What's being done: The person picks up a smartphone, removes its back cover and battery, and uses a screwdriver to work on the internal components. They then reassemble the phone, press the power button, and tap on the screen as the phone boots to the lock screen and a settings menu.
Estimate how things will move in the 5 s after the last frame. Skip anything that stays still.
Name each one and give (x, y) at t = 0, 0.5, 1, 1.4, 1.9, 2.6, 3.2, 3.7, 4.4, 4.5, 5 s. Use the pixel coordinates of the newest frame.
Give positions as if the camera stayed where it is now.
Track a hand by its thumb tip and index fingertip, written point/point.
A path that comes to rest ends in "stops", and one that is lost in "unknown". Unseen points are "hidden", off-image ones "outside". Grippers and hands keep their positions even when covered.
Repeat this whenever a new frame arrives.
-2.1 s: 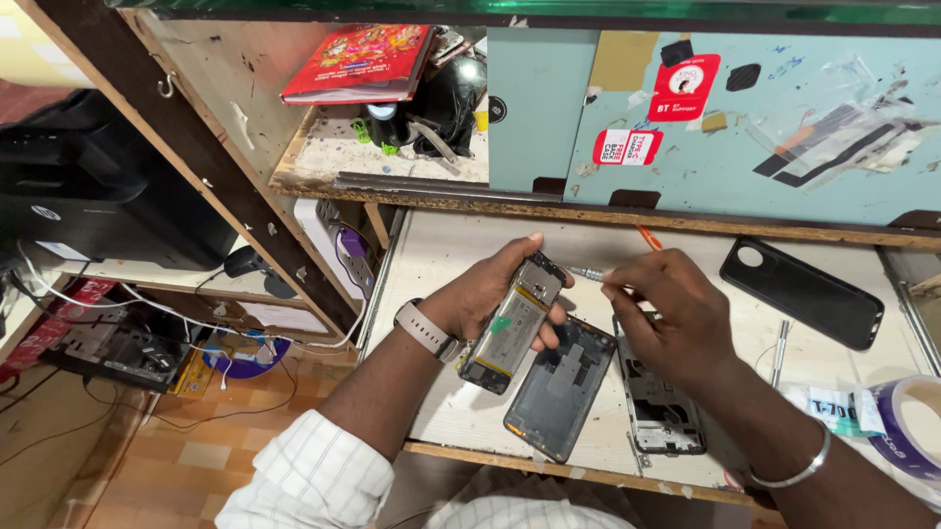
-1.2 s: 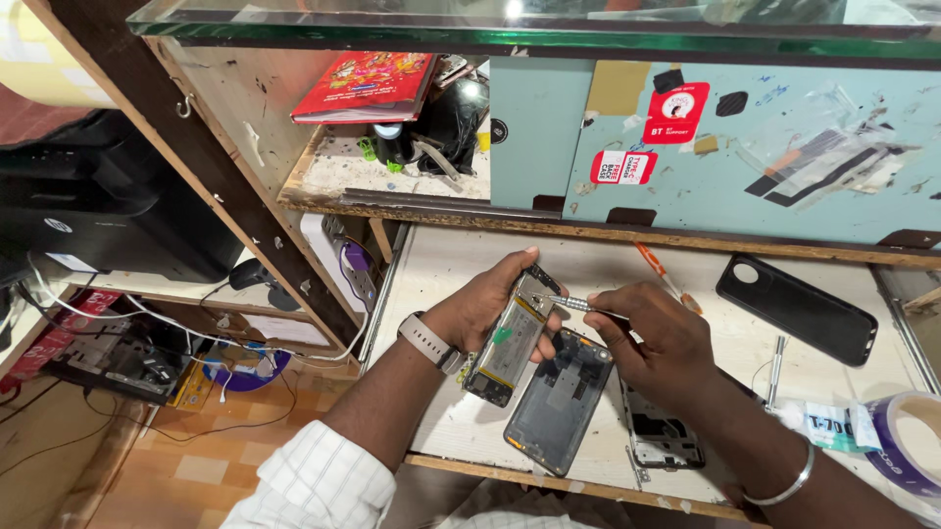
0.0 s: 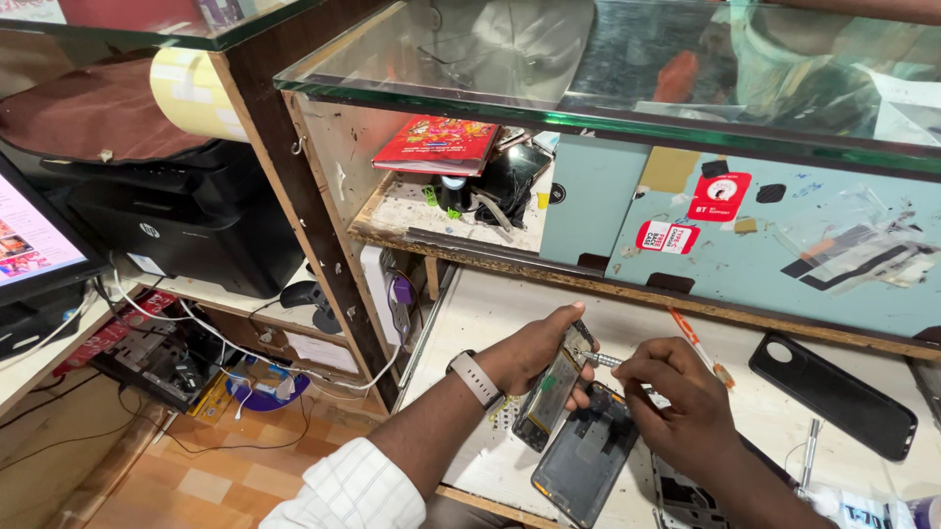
opened phone with exposed battery: (554, 385) (551, 383) (551, 383) (552, 383) (554, 388) (554, 388) (554, 390) (553, 388) (530, 367) (528, 367) (527, 375)
left hand: (578, 303)/(594, 350) (575, 299)/(595, 350) (574, 299)/(595, 349) (576, 300)/(593, 350) (576, 304)/(592, 349) (576, 309)/(584, 356) (577, 311)/(584, 357) (578, 309)/(587, 358) (558, 290)/(571, 341) (558, 288)/(578, 341) (563, 298)/(580, 359)

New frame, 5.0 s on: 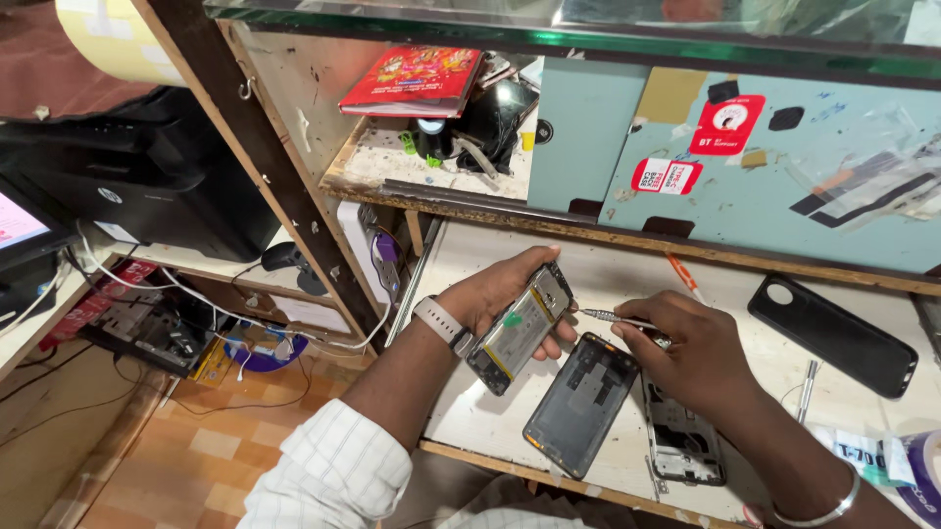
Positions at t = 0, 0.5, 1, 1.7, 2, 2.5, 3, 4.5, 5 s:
opened phone with exposed battery: (519, 329) (550, 348) (552, 346) (549, 349) (554, 351) (563, 338) (547, 336) (523, 314) (532, 324)
silver precision screwdriver: (617, 319) (610, 323) (574, 310) (583, 321) (579, 321) (584, 317) (586, 311) (618, 280) (622, 280)
left hand: (555, 248)/(573, 311) (570, 255)/(591, 307) (575, 249)/(595, 302) (581, 250)/(594, 296) (579, 250)/(598, 296) (584, 262)/(599, 301) (575, 266)/(594, 298) (553, 262)/(592, 281) (564, 274)/(590, 296)
right hand: (622, 331)/(622, 315) (604, 325)/(604, 299) (575, 317)/(574, 271) (594, 329)/(585, 276) (588, 330)/(588, 277) (594, 328)/(590, 270) (586, 315)/(593, 273) (622, 294)/(628, 282) (628, 290)/(634, 266)

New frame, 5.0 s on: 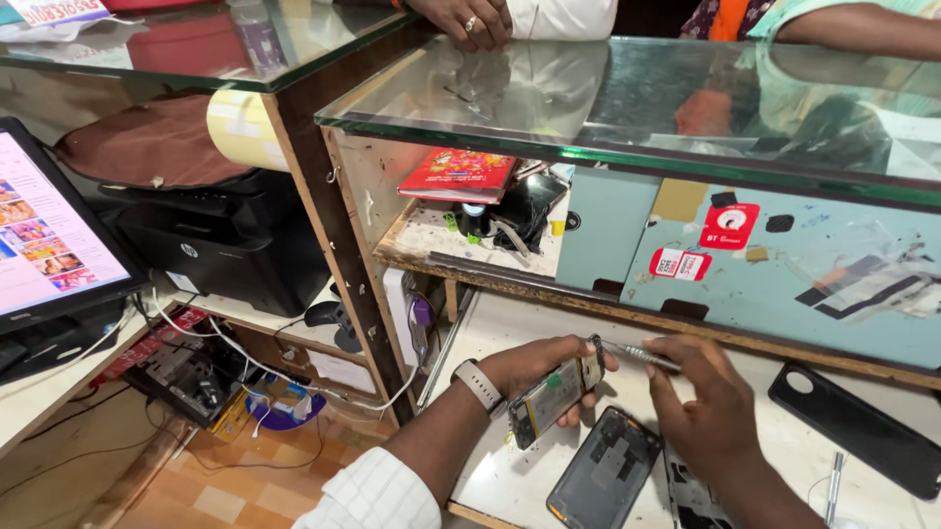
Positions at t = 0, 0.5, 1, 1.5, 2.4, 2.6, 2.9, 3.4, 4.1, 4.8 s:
opened phone with exposed battery: (556, 394) (553, 391) (554, 388) (542, 376) (572, 398) (574, 407) (569, 418) (569, 424) (574, 430) (572, 416)
silver precision screwdriver: (643, 356) (638, 356) (641, 353) (638, 365) (660, 368) (635, 382) (633, 388) (631, 387) (625, 389) (632, 381)
left hand: (587, 347)/(612, 371) (587, 346)/(610, 371) (587, 345)/(611, 368) (572, 332)/(602, 354) (600, 339)/(610, 378) (611, 342)/(624, 377) (614, 354)/(610, 385) (622, 362)/(596, 377) (619, 361)/(599, 383) (607, 353)/(620, 378)
right hand: (648, 365)/(653, 343) (644, 368)/(647, 347) (650, 371)/(646, 355) (647, 375)/(643, 360) (628, 374)/(639, 358) (603, 391)/(621, 347) (605, 394)/(623, 349) (612, 392)/(625, 349) (612, 396)/(621, 349) (616, 387)/(621, 354)

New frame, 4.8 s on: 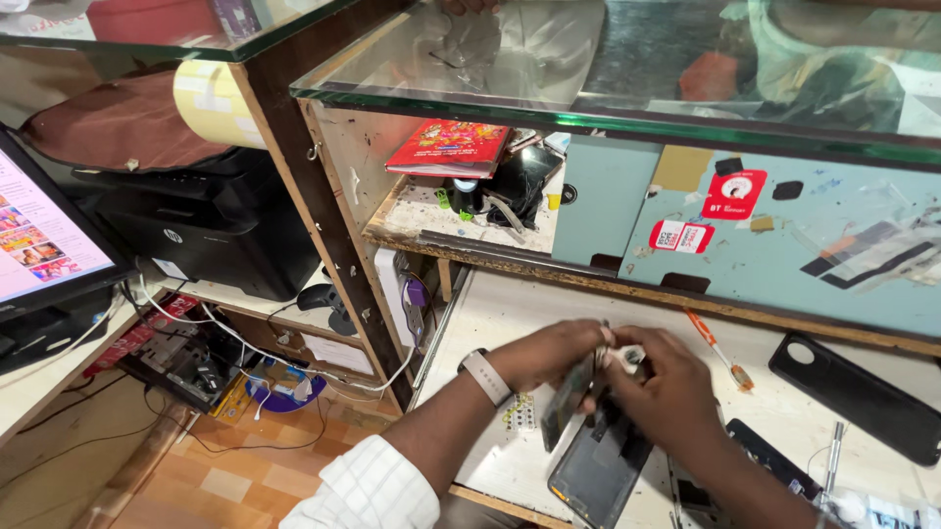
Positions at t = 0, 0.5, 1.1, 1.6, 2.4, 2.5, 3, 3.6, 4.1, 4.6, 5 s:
opened phone with exposed battery: (570, 394) (548, 355) (544, 352) (548, 348) (553, 378) (556, 379) (566, 383) (559, 379) stops
silver precision screwdriver: (631, 357) (700, 364) (644, 333) (659, 339) (616, 378) (627, 388) stops
left hand: (605, 330)/(619, 354) (564, 290)/(606, 313) (564, 288)/(611, 323) (557, 279)/(605, 306) (580, 336)/(576, 339) (582, 336)/(575, 335) (594, 336)/(577, 320) (595, 333)/(577, 317) (593, 337)/(580, 328) stops
right hand: (614, 364)/(619, 330) (688, 335)/(670, 346) (646, 347)/(655, 337) (661, 347)/(667, 337) (632, 397)/(640, 386) (646, 437)/(657, 408) outside outside outside outside outside

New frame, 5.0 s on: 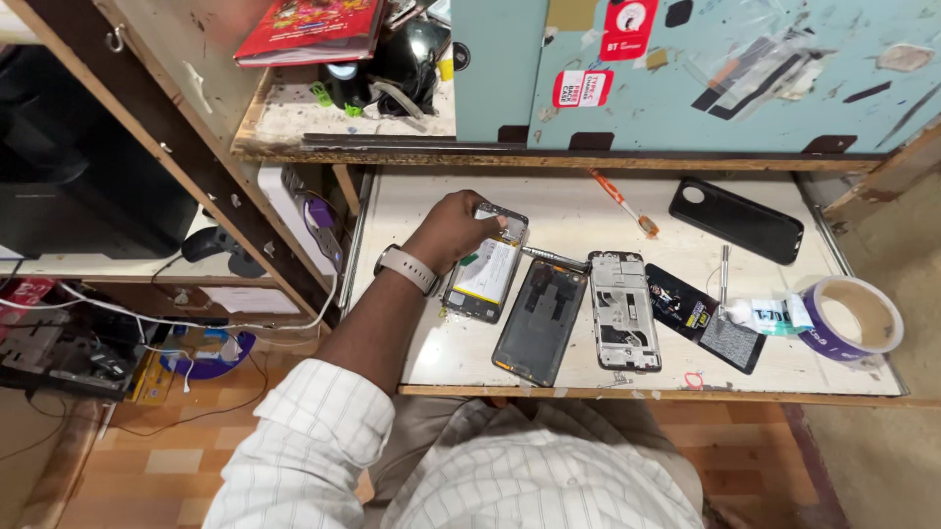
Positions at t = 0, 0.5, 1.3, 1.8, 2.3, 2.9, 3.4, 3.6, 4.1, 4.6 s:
opened phone with exposed battery: (487, 264) (479, 269) (476, 282) stops
working black smartphone: hidden hidden (543, 193) (556, 228) (530, 196) stops
left hand: (509, 222)/(496, 217) (509, 225)/(480, 205) (504, 166)/(522, 180) (487, 165)/(574, 201) (476, 160)/(557, 186) (487, 173)/(526, 178) (489, 189)/(519, 165) (493, 190)/(518, 163) (512, 201)/(527, 168) (518, 238)/(526, 171)
right hand: (688, 451)/(685, 455) (757, 454)/(693, 439) (619, 167)/(560, 189) (580, 213)/(534, 199) (536, 252)/(524, 216) (537, 273)/(523, 209) (548, 219)/(521, 213) (547, 242)/(523, 212) (567, 208)/(526, 212) (560, 217)/(524, 214)

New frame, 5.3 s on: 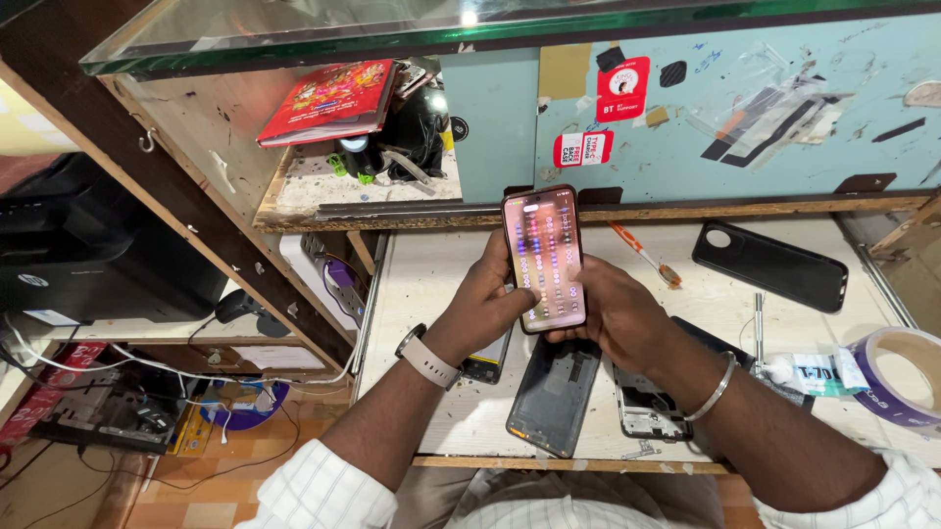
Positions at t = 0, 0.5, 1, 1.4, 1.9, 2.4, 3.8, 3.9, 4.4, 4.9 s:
working black smartphone: (545, 260) (544, 260) (544, 258) (549, 259) (544, 263) (544, 262) (549, 265) (541, 263) (530, 273) (526, 278)
left hand: (533, 296)/(533, 226) (530, 296)/(533, 221) (522, 293)/(534, 219) (525, 286)/(539, 226) (510, 249)/(534, 234) (506, 247)/(532, 241) (515, 259)/(539, 238) (508, 253)/(530, 232) (485, 235)/(516, 230) (494, 234)/(512, 233)
right hand: (572, 273)/(542, 271) (591, 252)/(541, 268) (561, 301)/(537, 272) (574, 260)/(542, 272) (591, 247)/(536, 270) (573, 259)/(539, 275) (551, 280)/(544, 284) (556, 277)/(540, 286) (580, 257)/(527, 282) (580, 258)/(523, 292)

